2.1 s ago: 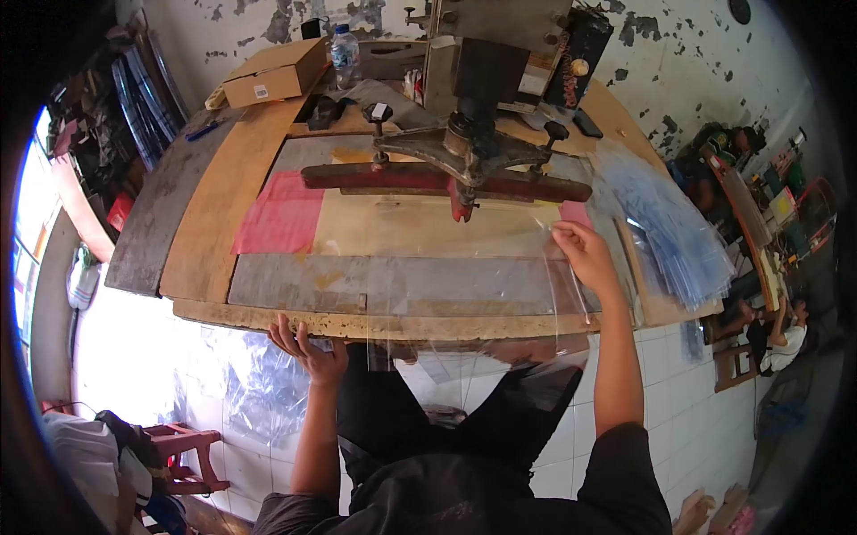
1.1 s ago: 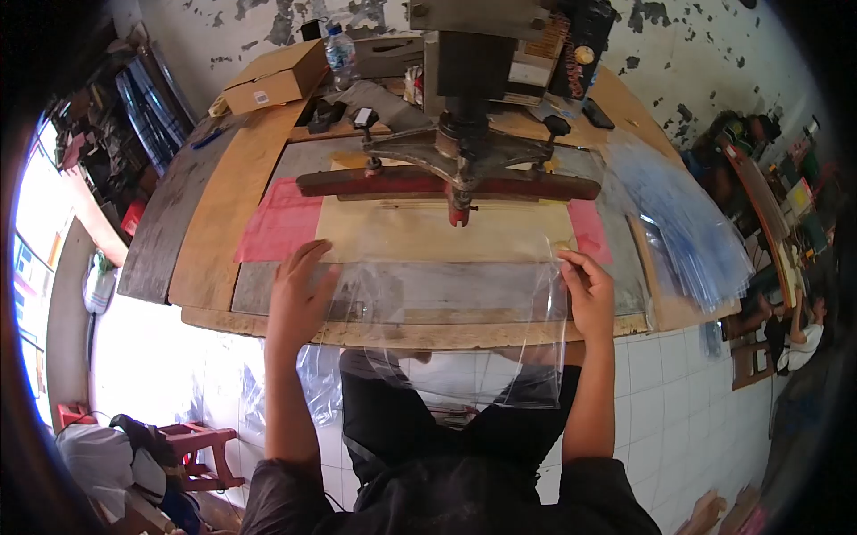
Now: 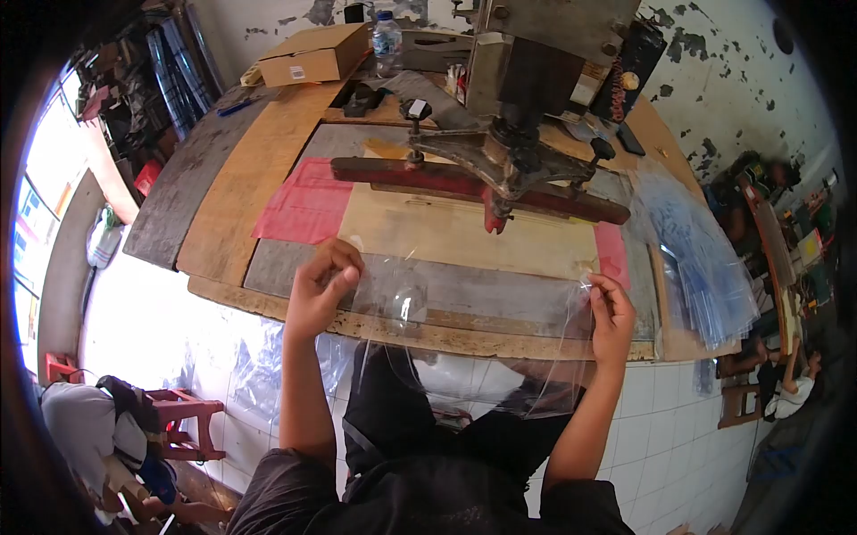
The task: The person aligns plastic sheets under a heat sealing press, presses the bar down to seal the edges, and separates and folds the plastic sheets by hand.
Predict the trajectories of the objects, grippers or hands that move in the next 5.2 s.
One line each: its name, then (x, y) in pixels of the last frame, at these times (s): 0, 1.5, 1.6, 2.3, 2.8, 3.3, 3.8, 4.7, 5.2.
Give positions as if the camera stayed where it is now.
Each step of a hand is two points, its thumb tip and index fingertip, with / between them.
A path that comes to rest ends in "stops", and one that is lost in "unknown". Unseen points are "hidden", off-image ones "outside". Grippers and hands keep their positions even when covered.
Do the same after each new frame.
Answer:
left hand: (362, 281)/(355, 274) (378, 277)/(378, 255) (377, 276)/(377, 254) (376, 275)/(372, 245) (378, 279)/(365, 234) (378, 280)/(366, 233) (378, 281)/(371, 239) (383, 282)/(375, 248) (381, 285)/(377, 275)
right hand: (594, 288)/(590, 279) (600, 292)/(596, 285) (600, 291)/(595, 284) (588, 294)/(583, 280) (586, 291)/(577, 282) (588, 292)/(579, 284) (589, 305)/(577, 288) (582, 300)/(571, 303) (581, 302)/(576, 298)

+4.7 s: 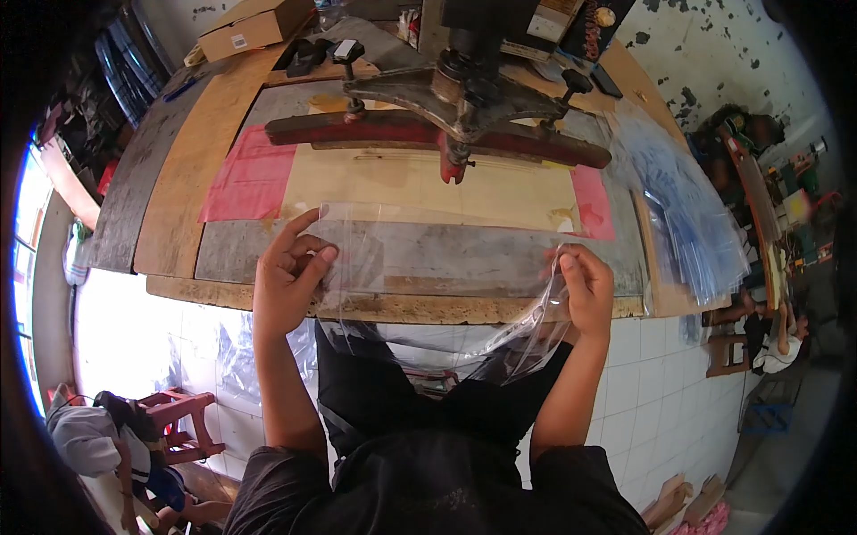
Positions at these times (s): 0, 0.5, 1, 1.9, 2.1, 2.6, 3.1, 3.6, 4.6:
clear plastic sleeve: (435, 288) (433, 295) (442, 374) (430, 360) (430, 365) (425, 369) (442, 374) (417, 335) (455, 398)
left hand: (330, 252)/(319, 215) (326, 257)/(322, 246) (309, 392)/(311, 370) (354, 399)/(319, 312) (341, 399)/(327, 330) (302, 360)/(285, 324) (393, 357)/(376, 313) (270, 318)/(251, 277) (392, 421)/(386, 364)
right hand: (562, 256)/(550, 258) (561, 257)/(555, 253) (588, 372)/(582, 298) (559, 403)/(569, 346) (565, 395)/(564, 342) (533, 373)/(548, 342) (481, 442)/(497, 406) (466, 396)/(470, 374) (512, 433)/(465, 382)

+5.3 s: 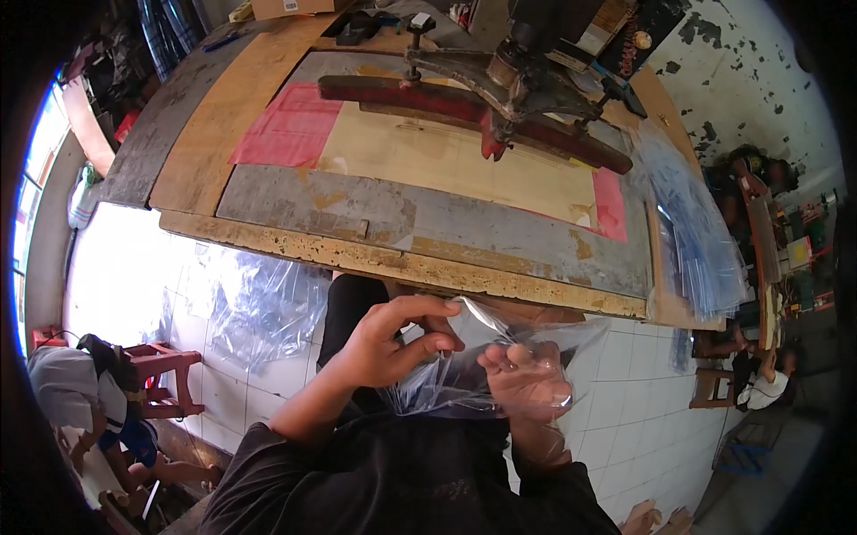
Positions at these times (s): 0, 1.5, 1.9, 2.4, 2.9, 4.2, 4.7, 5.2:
clear plastic sleeve: (489, 364) (487, 365) (494, 381) (494, 373) (490, 372) (500, 364) (488, 369) (494, 346)
left hand: (449, 348)/(453, 300) (467, 340)/(481, 314) (480, 367)/(493, 332) (485, 358)/(495, 318) (480, 349)/(495, 314) (479, 330)/(488, 307) (490, 360)/(500, 333) (466, 356)/(471, 328)
right hand: (574, 398)/(544, 342) (562, 392)/(515, 348) (562, 402)/(495, 373) (551, 406)/(501, 349) (543, 399)/(496, 360) (567, 398)/(538, 362) (543, 382)/(503, 354) (555, 377)/(525, 328)

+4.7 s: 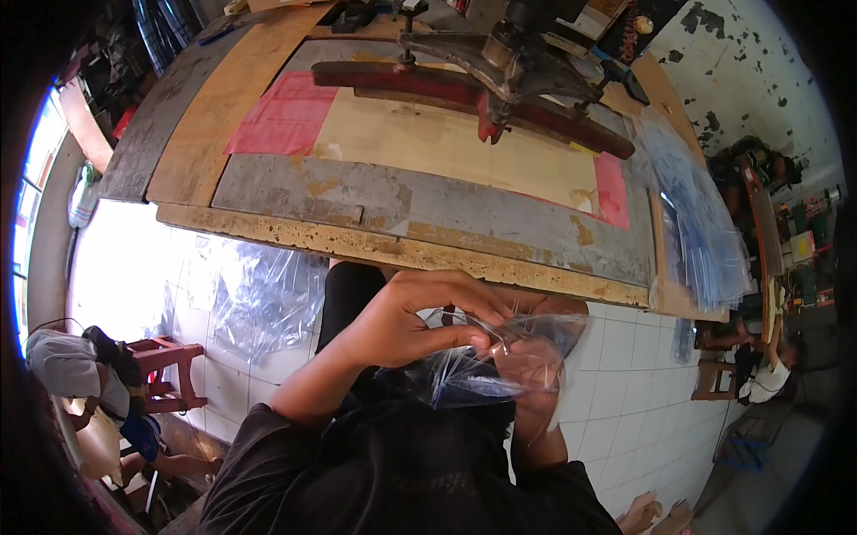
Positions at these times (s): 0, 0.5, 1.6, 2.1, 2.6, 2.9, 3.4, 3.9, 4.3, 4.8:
clear plastic sleeve: (485, 358) (491, 334) (461, 316) (450, 330) (460, 331) (455, 329) (466, 329) (474, 329) (493, 316) (484, 307)
left hand: (486, 348)/(496, 320) (461, 345)/(466, 315) (420, 306)/(434, 287) (455, 360)/(473, 340) (446, 350)/(460, 338) (449, 342)/(463, 327) (441, 348)/(448, 313) (385, 359)/(396, 308) (393, 360)/(399, 271) (379, 268)/(390, 251)
right hand: (542, 372)/(501, 342) (555, 367)/(524, 316) (546, 341)/(523, 328) (499, 393)/(524, 352) (499, 363)/(505, 346) (497, 346)/(503, 325) (517, 311)/(526, 292) (601, 299)/(605, 285) (647, 316)/(651, 293) (627, 292)/(633, 276)

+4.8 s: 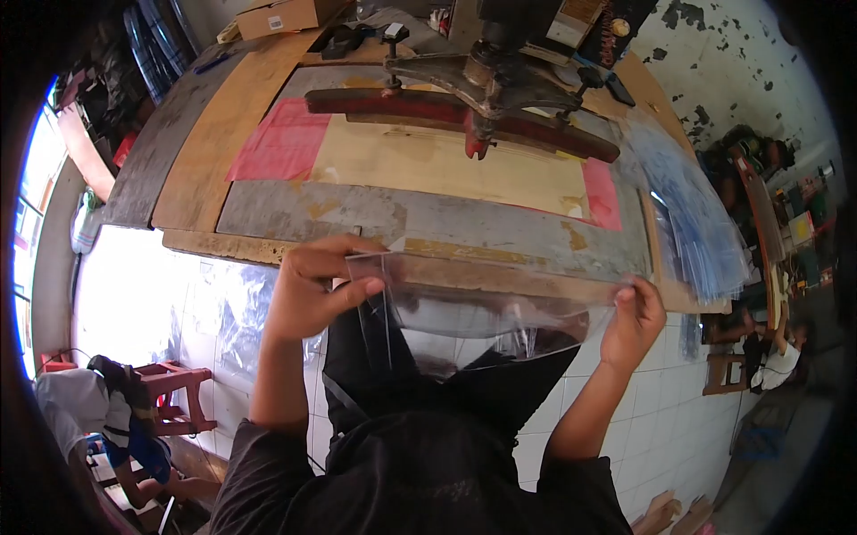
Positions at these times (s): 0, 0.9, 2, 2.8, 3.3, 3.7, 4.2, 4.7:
clear plastic sleeve: (479, 314) (470, 270) (466, 279) (463, 274) stops
left hand: (377, 282)/(387, 266) (368, 215)/(370, 214) (382, 225)/(390, 218) (378, 222)/(380, 213) (376, 219)/(384, 221) (374, 220)/(380, 220) (371, 210)/(373, 199) (368, 215)/(367, 180)
right hand: (620, 290)/(625, 275) (584, 236)/(580, 228) (573, 240)/(566, 244) (579, 240)/(571, 242) (585, 239)/(578, 240) (584, 239)/(576, 239) (583, 243)/(580, 240) (579, 241)/(587, 226)

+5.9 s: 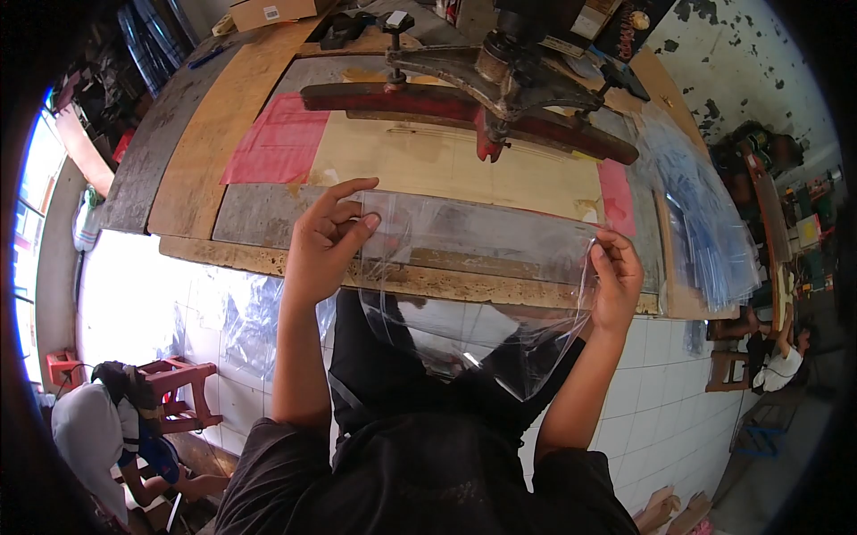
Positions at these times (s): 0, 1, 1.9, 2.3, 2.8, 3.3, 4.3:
left hand: (372, 221)/(371, 183) (372, 221)/(365, 183) (368, 220)/(365, 181) (378, 227)/(381, 203) (376, 227)/(378, 211) (374, 228)/(367, 180) (363, 221)/(370, 230)

